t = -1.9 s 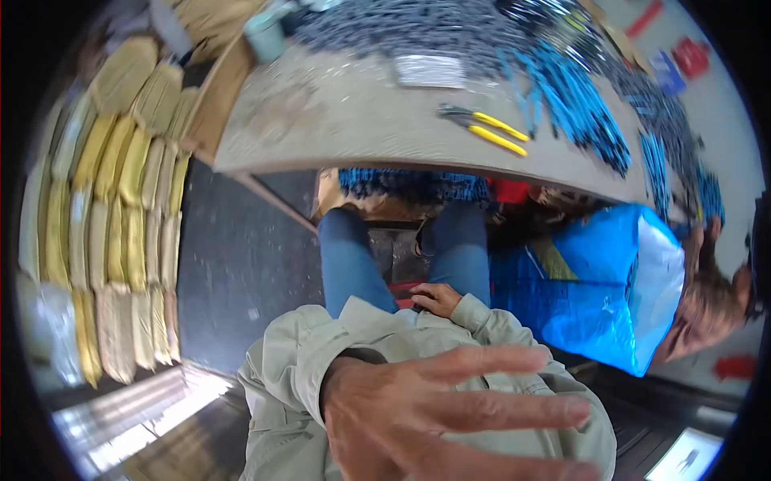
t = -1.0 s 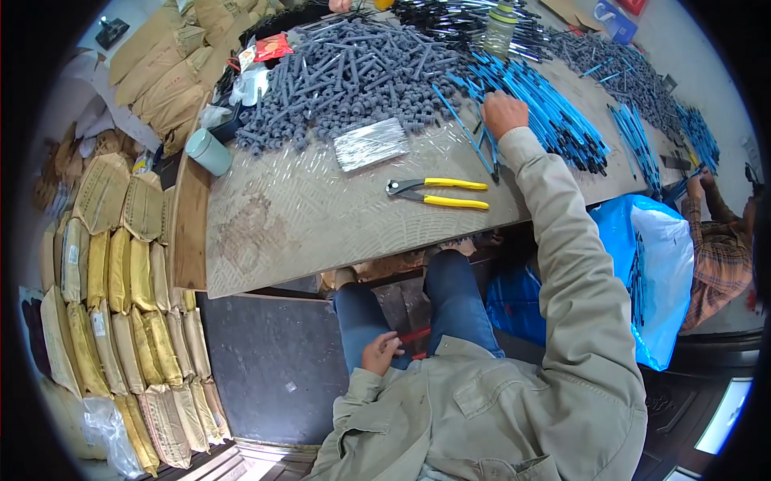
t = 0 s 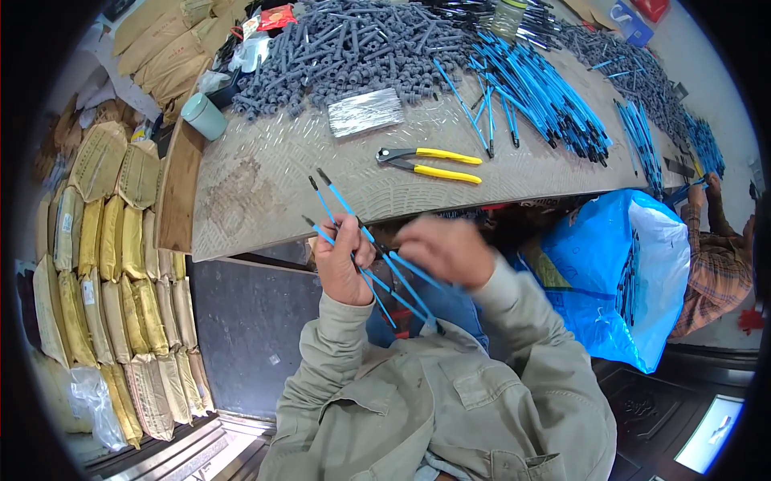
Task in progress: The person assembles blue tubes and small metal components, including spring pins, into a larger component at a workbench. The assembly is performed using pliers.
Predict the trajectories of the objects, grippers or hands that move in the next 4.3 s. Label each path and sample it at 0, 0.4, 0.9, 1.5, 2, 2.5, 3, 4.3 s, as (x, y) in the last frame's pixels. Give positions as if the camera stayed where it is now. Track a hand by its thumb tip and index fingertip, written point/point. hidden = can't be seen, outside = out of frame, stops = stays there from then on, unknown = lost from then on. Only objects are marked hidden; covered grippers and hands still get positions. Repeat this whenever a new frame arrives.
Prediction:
bundle of blue ribs with black tips: (367, 250) (320, 299) (344, 259) (341, 239) (363, 262) (416, 252) (392, 258) (328, 275)
left hand: (350, 221)/(346, 219) (292, 272)/(291, 275) (310, 245)/(315, 226) (309, 206)/(309, 205) (343, 233)/(364, 236) (408, 223)/(434, 226) (381, 219)/(383, 209) (320, 254)/(337, 241)
right hand: (409, 245)/(407, 234) (490, 113)/(499, 117) (408, 254)/(415, 253) (446, 172)/(448, 169) (502, 75)/(510, 73) (563, 183)/(558, 175) (427, 279)/(428, 265) (521, 156)/(510, 143)

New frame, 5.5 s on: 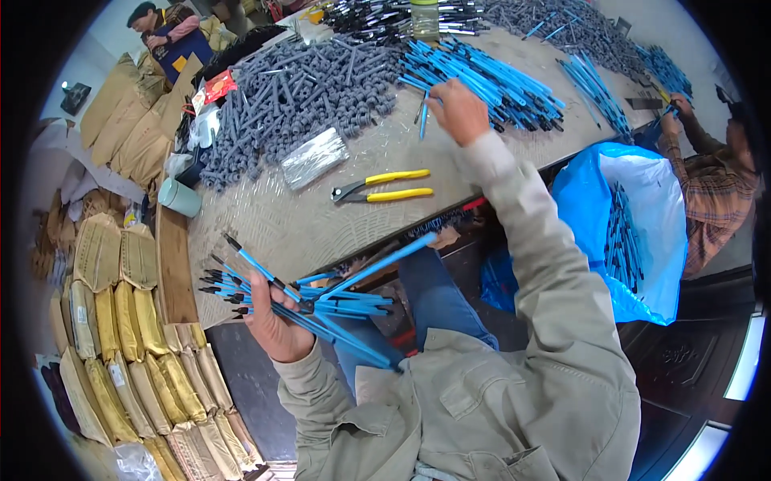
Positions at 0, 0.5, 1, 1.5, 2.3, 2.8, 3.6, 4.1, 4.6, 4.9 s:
bundle of blue ribs with black tips: (301, 303) (323, 312) (331, 316) (300, 315) (299, 315) (283, 340) (272, 332) (288, 315) (317, 337) (341, 337)
left hand: (247, 282)/(258, 280) (273, 304)/(285, 289) (298, 304)/(312, 293) (276, 302)/(281, 285) (266, 308)/(264, 295) (264, 325)/(264, 308) (259, 342)/(254, 322) (288, 325)/(282, 307) (349, 347)/(342, 334) (369, 349)/(365, 333)
right hand: (430, 103)/(435, 97) (432, 129)/(437, 129) (441, 109)/(448, 110) (370, 310)/(369, 304) (434, 90)/(442, 87) (363, 292)/(365, 306) (342, 349)/(333, 342) (358, 344)/(344, 332) (365, 329)/(356, 316) (343, 351)/(333, 342)

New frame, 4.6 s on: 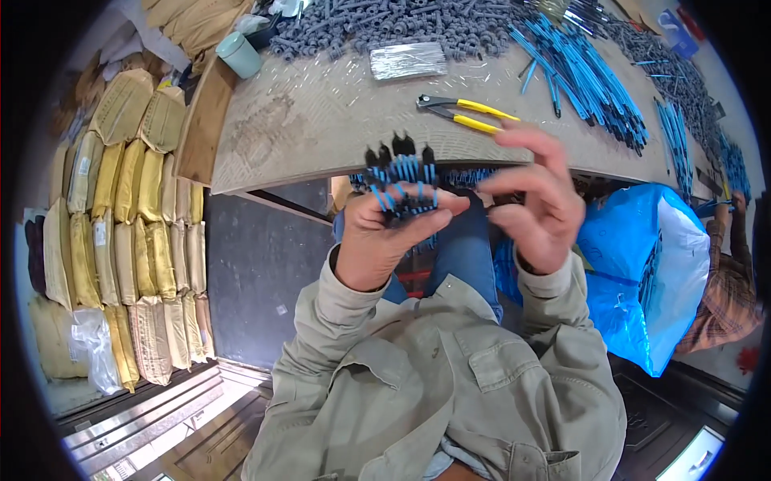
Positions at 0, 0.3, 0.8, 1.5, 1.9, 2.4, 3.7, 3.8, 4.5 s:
bundle of blue ribs with black tips: (404, 192) (418, 211) (426, 211) (430, 216) (427, 210) (382, 185) (393, 161) (392, 162) (408, 106)
left hand: (440, 219)/(439, 198) (439, 239)/(443, 219) (448, 238)/(451, 223) (453, 246)/(451, 235) (450, 235)/(451, 221) (408, 185)/(419, 162) (405, 192)/(421, 172) (404, 193)/(420, 173) (421, 122)/(430, 114)
right hand: (484, 196)/(485, 174) (417, 227)/(414, 209) (429, 220)/(426, 208) (434, 217)/(440, 198) (445, 224)/(433, 164) (426, 231)/(374, 251) (464, 92)/(454, 74) (458, 103)/(445, 85) (556, 45)/(562, 47)

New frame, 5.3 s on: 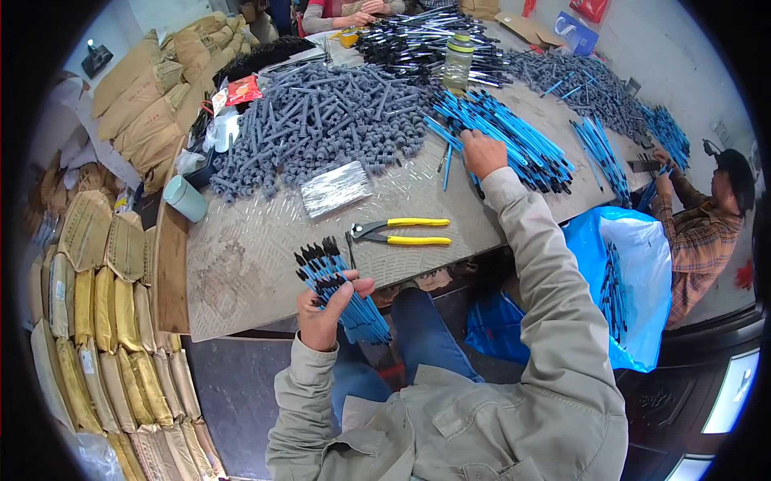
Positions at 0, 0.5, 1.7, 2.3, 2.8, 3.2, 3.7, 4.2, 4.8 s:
bundle of blue ribs with black tips: (342, 291) hidden (340, 293) (338, 296) (331, 310) (330, 314) (331, 312) (336, 300) (327, 299)
right hand: (461, 150)/(467, 144) (466, 153)/(469, 156) (480, 157)/(481, 154) (447, 152)/(453, 149) (432, 171)/(440, 162) (454, 247)/(461, 245) (396, 325)/(399, 321) (404, 317)/(396, 310) (387, 279)/(359, 275)

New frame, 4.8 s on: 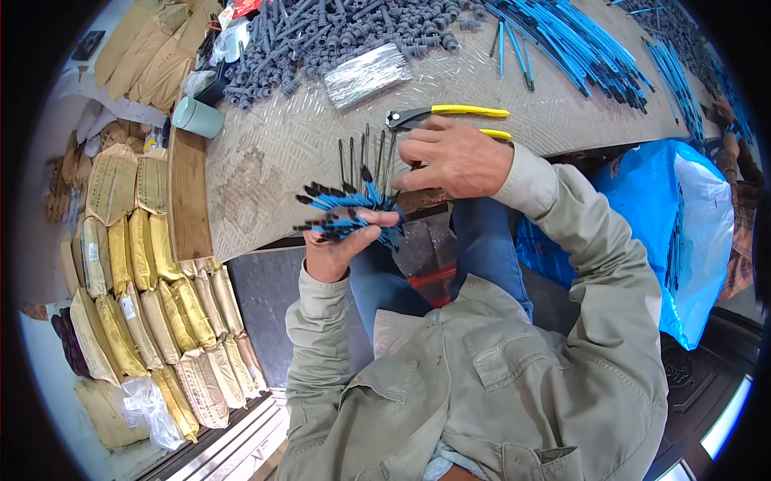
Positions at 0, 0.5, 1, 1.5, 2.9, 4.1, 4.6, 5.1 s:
bundle of blue ribs with black tips: (355, 207) (361, 210) (358, 212) (348, 207) (369, 181) (354, 201) (362, 195) (363, 196)
yellow-handled pliers: (446, 119) (462, 102) (483, 96) stops
thin silver wire: hidden hidden hidden (356, 82) (398, 164) (366, 185) stops
left hand: (376, 229)/(373, 215) (390, 237)/(390, 219) (387, 244)/(389, 227) (353, 214)/(370, 192) (374, 203)/(385, 171) (357, 210)/(378, 184) (363, 205)/(380, 185) (361, 207)/(383, 190)
right hand: (434, 180)/(398, 175) (434, 123)/(408, 95) (375, 204)/(338, 182) (357, 72)/(359, 71) (433, 166)/(390, 157) (413, 181)/(373, 174) (407, 185)/(375, 171) (401, 186)/(381, 172)

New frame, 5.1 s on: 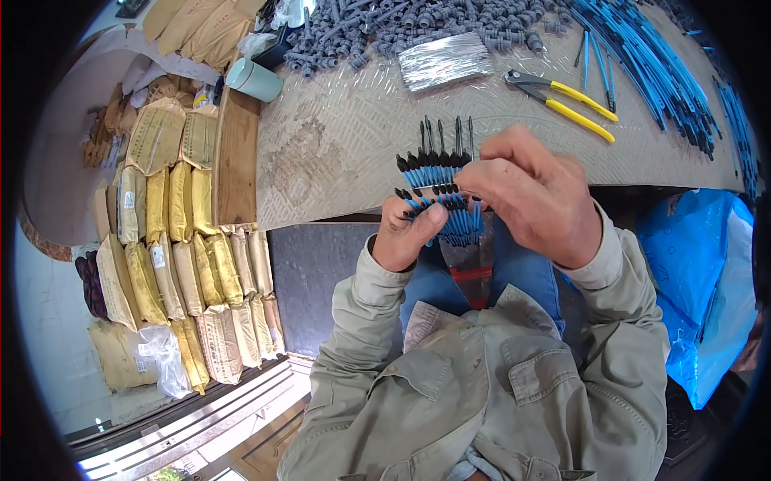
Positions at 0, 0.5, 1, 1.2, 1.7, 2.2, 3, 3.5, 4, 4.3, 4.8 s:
thin silver wire: (448, 185) (433, 191) (428, 193) (428, 194) (437, 205) (440, 209) (406, 176) (411, 174) stops
left hand: (440, 204)/(463, 189) (396, 208)/(437, 178) (414, 212)/(455, 195) (426, 230)/(464, 201) (469, 242)/(470, 209) (460, 237)/(466, 216) (456, 212)/(454, 211) (465, 206)/(471, 188) (459, 211)/(466, 193) (462, 210)/(469, 193) (466, 211)/(462, 173)
right hand: (488, 192)/(472, 175) (472, 193)/(464, 176) (480, 195)/(458, 180) (482, 195)/(452, 181) (470, 168)/(441, 129) (436, 126)/(416, 117) (482, 142)/(471, 133) (497, 142)/(480, 132) (482, 144)/(472, 137) (484, 143)/(482, 134) (471, 146)/(462, 130)

